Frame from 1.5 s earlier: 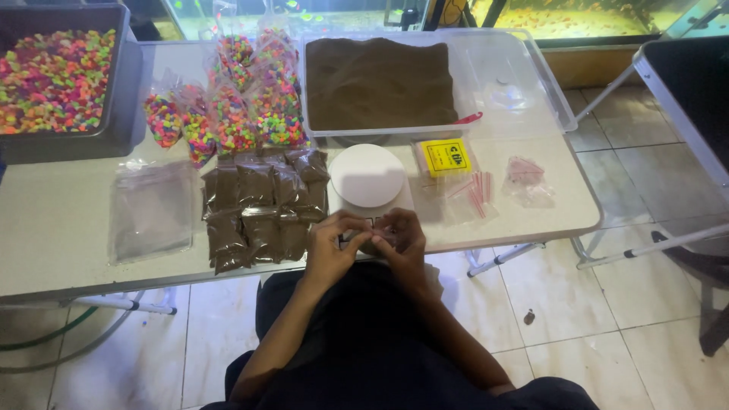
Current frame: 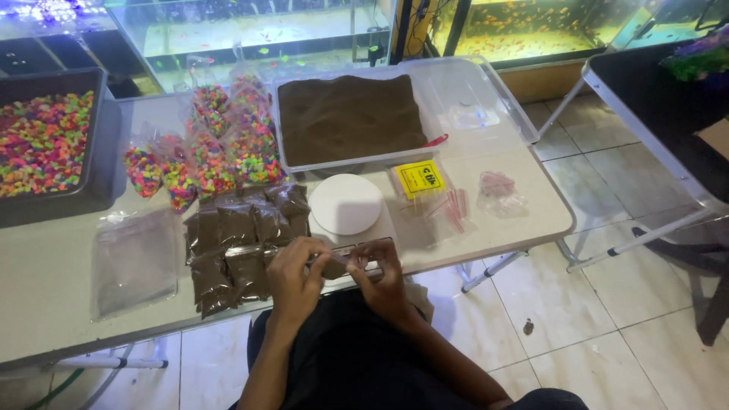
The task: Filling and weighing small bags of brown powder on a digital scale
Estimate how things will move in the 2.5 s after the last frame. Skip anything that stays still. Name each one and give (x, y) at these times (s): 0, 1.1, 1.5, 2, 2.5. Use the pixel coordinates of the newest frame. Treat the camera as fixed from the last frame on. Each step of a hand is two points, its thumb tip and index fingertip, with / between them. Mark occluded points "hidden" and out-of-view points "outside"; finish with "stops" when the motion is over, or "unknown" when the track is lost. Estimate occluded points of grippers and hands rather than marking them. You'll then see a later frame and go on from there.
small clear bag of brown powder: (336, 264) (344, 250) (345, 245) (333, 247) (346, 196)
left hand: (331, 252)/(328, 255) (343, 257)/(333, 236) (344, 259)/(327, 224) (344, 262)/(322, 230) (340, 243)/(318, 206)
right hand: (348, 265)/(365, 256) (343, 271)/(355, 235) (346, 267)/(357, 247) (341, 272)/(345, 248) (358, 206)/(359, 195)

